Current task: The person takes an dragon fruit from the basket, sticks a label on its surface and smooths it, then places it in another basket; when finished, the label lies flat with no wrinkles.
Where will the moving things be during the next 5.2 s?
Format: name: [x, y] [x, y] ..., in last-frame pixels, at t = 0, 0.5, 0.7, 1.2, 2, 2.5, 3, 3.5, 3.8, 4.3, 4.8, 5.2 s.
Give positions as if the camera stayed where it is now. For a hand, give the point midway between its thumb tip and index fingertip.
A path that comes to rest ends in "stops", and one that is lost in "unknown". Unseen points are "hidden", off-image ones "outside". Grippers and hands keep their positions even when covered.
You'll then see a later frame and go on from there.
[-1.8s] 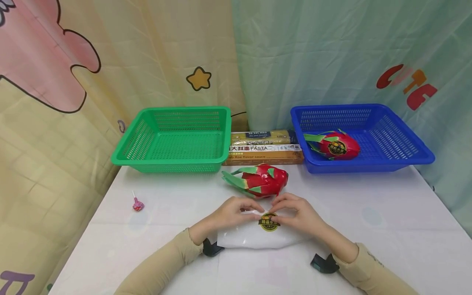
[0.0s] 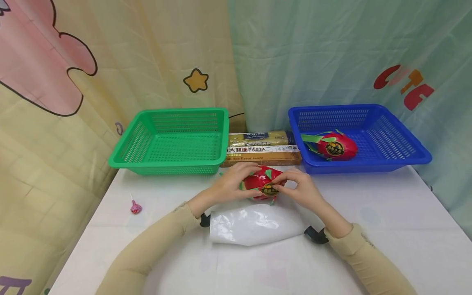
red dragon fruit with green scales: [260, 183] [261, 183] [262, 183] [261, 186] [259, 190] stops
round black and yellow label: [271, 189] [270, 189] [271, 188] [268, 193] [264, 189] [263, 191] stops

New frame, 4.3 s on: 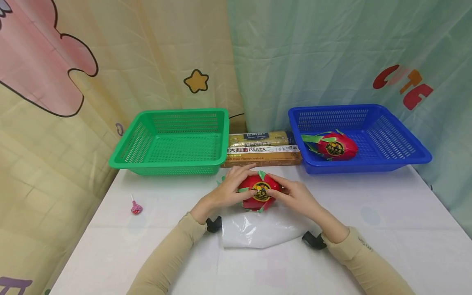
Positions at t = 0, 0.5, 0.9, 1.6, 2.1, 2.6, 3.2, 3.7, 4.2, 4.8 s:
red dragon fruit with green scales: [258, 191] [258, 191] [258, 192] [258, 192] [257, 192] [257, 192] [258, 192] [268, 194] [334, 156] [381, 130]
round black and yellow label: [261, 192] [261, 192] [261, 192] [261, 193] [261, 192] [263, 192] [263, 194] [279, 197] [353, 161] [392, 135]
left hand: [256, 183] [259, 187] [258, 188] [256, 184] [256, 183] [258, 183] [256, 183] [265, 183] [271, 150] [304, 160]
right hand: [267, 185] [267, 185] [266, 187] [269, 185] [267, 186] [267, 182] [265, 187] [277, 190] [351, 154] [400, 127]

